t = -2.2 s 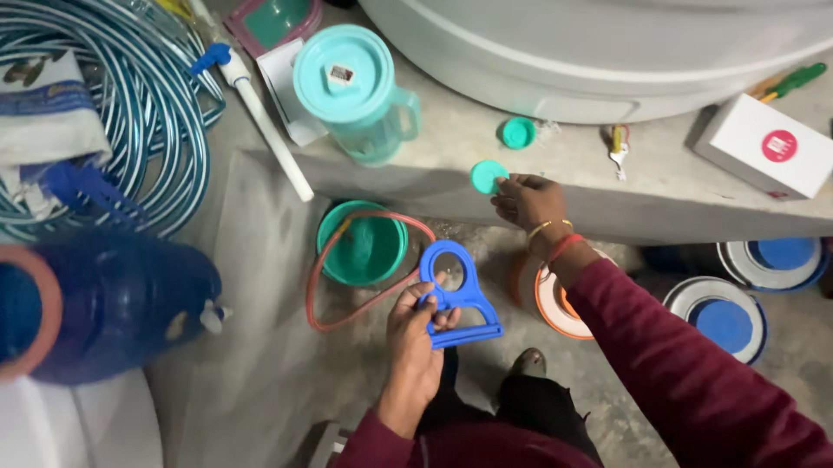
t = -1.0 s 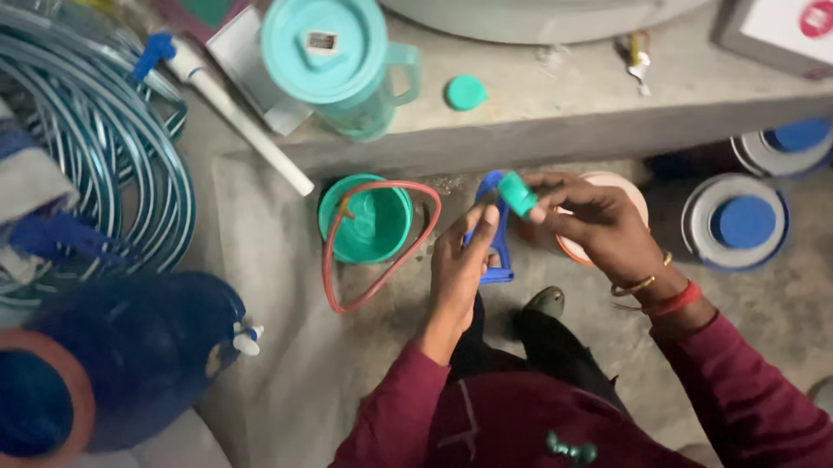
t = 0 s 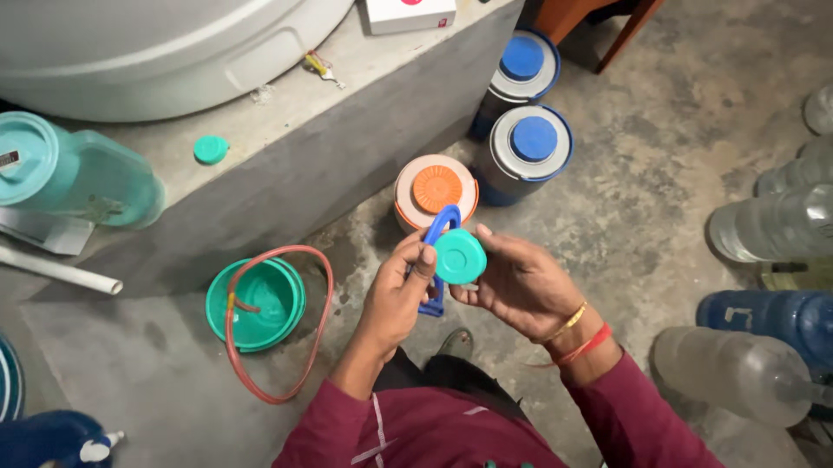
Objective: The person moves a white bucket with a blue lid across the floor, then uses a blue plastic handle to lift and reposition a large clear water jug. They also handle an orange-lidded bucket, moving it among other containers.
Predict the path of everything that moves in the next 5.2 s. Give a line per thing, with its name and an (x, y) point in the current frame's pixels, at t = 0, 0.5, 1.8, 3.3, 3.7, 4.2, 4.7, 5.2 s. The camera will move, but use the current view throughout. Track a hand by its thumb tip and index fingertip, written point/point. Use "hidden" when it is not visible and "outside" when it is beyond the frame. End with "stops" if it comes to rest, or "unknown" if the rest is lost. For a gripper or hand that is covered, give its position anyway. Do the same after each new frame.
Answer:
blue plastic jug handle: (437, 237) (410, 217) (578, 274) outside outside (770, 407) (727, 375) (731, 370)
teal bottle cap: (458, 256) (421, 246) (674, 371) outside outside outside outside (809, 410)
left hand: (429, 250)/(449, 254) (400, 240)/(408, 256) (580, 317)/(578, 313) outside outside (763, 394)/(769, 397) (717, 375)/(729, 382) (721, 368)/(734, 374)
right hand: (488, 230)/(454, 244) (412, 228)/(424, 224) (718, 394)/(667, 342) outside outside outside outside (802, 409)/(820, 407)

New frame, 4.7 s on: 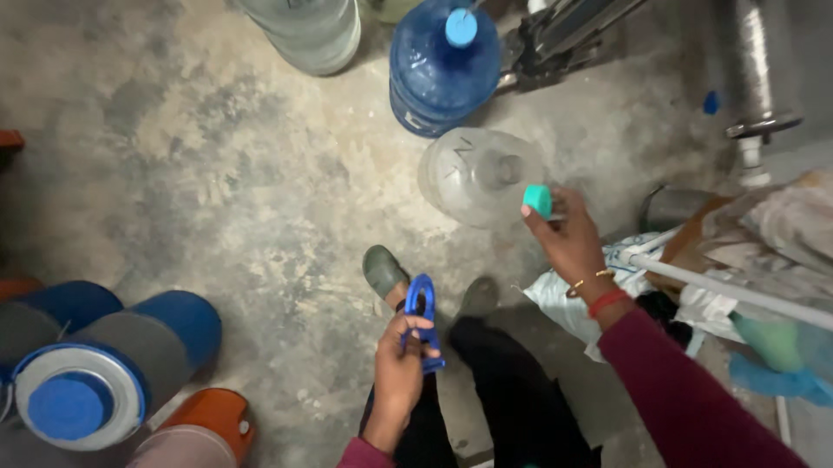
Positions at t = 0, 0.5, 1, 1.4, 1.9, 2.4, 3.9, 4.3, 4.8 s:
blue plastic jug handle: (422, 319) (432, 259) (434, 242) (422, 223) (429, 180) (412, 185) (422, 171) (423, 168) (433, 229)
teal bottle cap: (538, 200) (513, 158) (505, 172) (505, 170) (501, 172) (503, 180) stops
left hand: (417, 335)/(428, 326) (425, 275)/(437, 261) (429, 250)/(439, 238) (415, 228)/(424, 220) (424, 217)/(443, 201) (458, 202)/(456, 164) (458, 179)/(460, 150) (440, 184)/(447, 146) (402, 228)/(404, 220)
right hand: (524, 210)/(547, 191) (509, 169)/(516, 140) (499, 189)/(509, 156) (492, 185)/(502, 160) (488, 183)/(505, 151) (512, 119)/(515, 128) (478, 167)/(487, 147) (478, 159)/(487, 152) (498, 197)/(498, 181)

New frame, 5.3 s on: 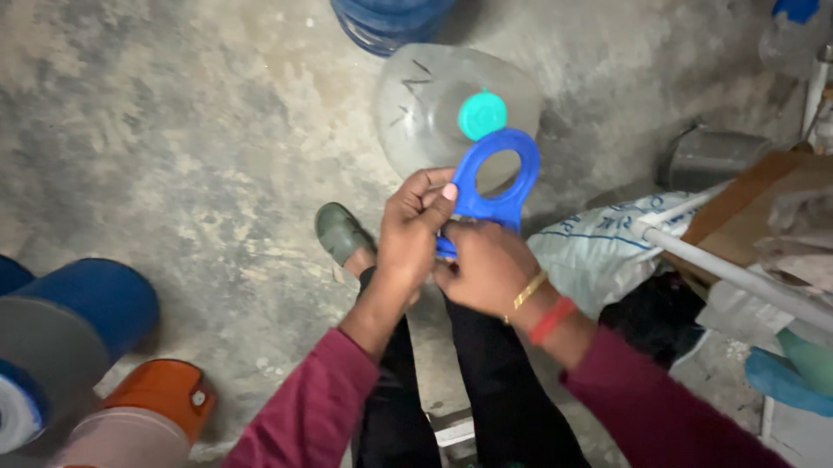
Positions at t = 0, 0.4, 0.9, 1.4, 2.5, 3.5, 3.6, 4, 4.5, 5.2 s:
blue plastic jug handle: (488, 198) (487, 144) (475, 132) (486, 154) (506, 152) (471, 147) (473, 154) (461, 142) (467, 139) (466, 172)
teal bottle cap: (482, 116) (482, 116) (482, 116) (482, 116) (482, 116) (482, 116) (482, 116) (486, 118) (494, 116) (489, 154)
large clear water jug marked NK: (453, 114) (453, 114) (453, 114) (453, 114) (453, 114) (453, 114) (453, 114) (443, 118) (444, 118) (442, 150)
left hand: (456, 191)/(464, 178) (379, 165)/(386, 160) (376, 226)/(386, 227) (390, 239)/(400, 238) (369, 220)/(378, 221) (389, 223)/(395, 220) (391, 224)/(397, 221) (387, 229)/(394, 226) (379, 225)/(387, 221) (429, 213)/(395, 132)
right hand: (439, 263)/(447, 244) (469, 200)/(470, 201) (457, 194)/(456, 184) (470, 211)/(467, 201) (473, 199)/(481, 193) (440, 194)/(450, 195) (439, 201)/(451, 201) (436, 190)/(447, 186) (432, 197)/(450, 178) (451, 228)/(451, 213)

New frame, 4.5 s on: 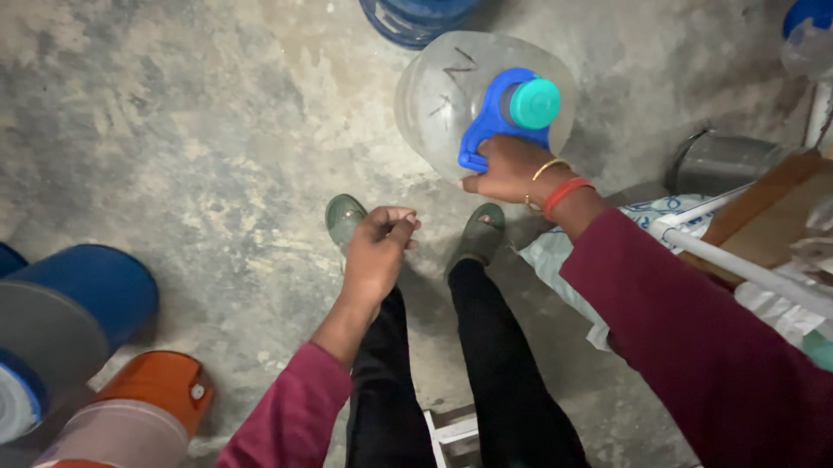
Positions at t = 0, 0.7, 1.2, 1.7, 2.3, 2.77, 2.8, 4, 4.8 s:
blue plastic jug handle: (501, 126) (498, 160) (495, 165) (453, 186) (363, 162) (177, 135) (165, 129) outside outside
teal bottle cap: (535, 103) (528, 141) (517, 139) (465, 157) (359, 110) (110, 57) (91, 44) outside outside
large clear water jug marked NK: (478, 104) (476, 136) (482, 145) (435, 191) (338, 177) (189, 173) (184, 171) outside outside
left hand: (414, 210)/(420, 208) (461, 201)/(432, 116) (455, 192)/(445, 125) (375, 304)/(369, 280) (311, 407)/(301, 367) (222, 445)/(218, 395) (223, 450)/(220, 399) (17, 37)/outside outside
right hand: (464, 185)/(480, 167) (481, 217)/(481, 202) (491, 220)/(479, 208) (462, 243)/(450, 229) (383, 244)/(360, 219) (257, 238)/(234, 221) (245, 236)/(223, 219) (111, 75)/(99, 81) outside

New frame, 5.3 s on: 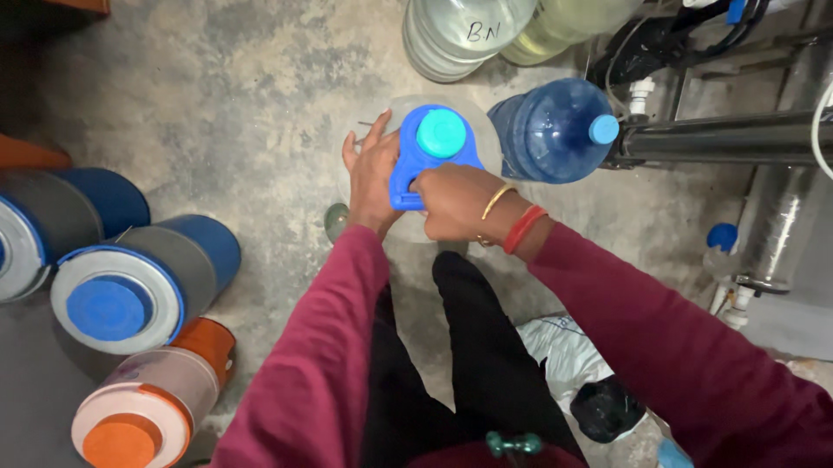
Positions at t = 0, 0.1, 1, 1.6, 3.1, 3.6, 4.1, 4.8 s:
blue plastic jug handle: (432, 161) (435, 162) (352, 100) outside outside outside outside outside
teal bottle cap: (441, 133) (444, 135) (363, 67) outside outside outside outside hidden
large clear water jug marked NK: (429, 159) (430, 160) (337, 131) outside outside outside outside outside
left hand: (439, 148)/(432, 117) (445, 156)/(435, 117) (327, 264)/(322, 243) (283, 165)/(279, 149) outside outside outside outside
right hand: (437, 218)/(426, 209) (436, 217)/(424, 210) (355, 158)/(341, 144) outside outside outside outside outside

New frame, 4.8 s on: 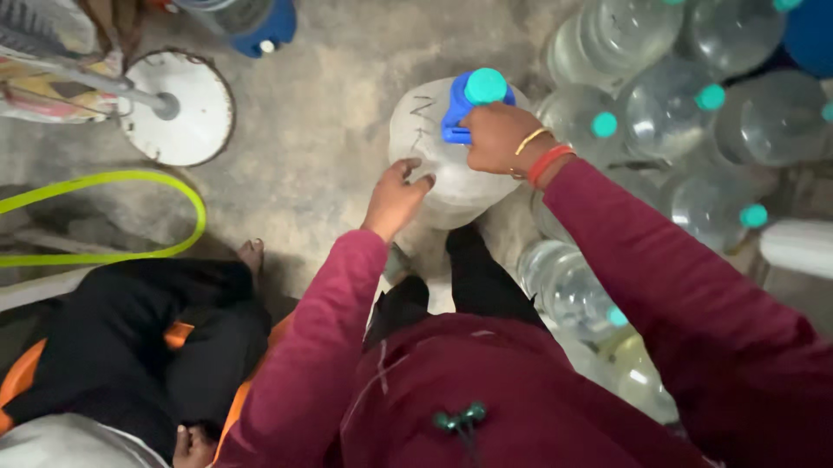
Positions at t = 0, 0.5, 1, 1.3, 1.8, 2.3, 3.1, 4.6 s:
blue plastic jug handle: (471, 109) outside outside outside outside outside outside outside
teal bottle cap: (485, 87) outside outside outside outside outside outside outside
large clear water jug marked NK: (453, 151) (448, 42) outside outside outside outside outside outside
left hand: (436, 171)/(420, 155) (450, 96)/(424, 84) (419, 30)/(407, 23) outside outside outside outside outside
right hand: (473, 149)/(461, 136) (468, 42)/(445, 31) outside outside outside outside outside outside

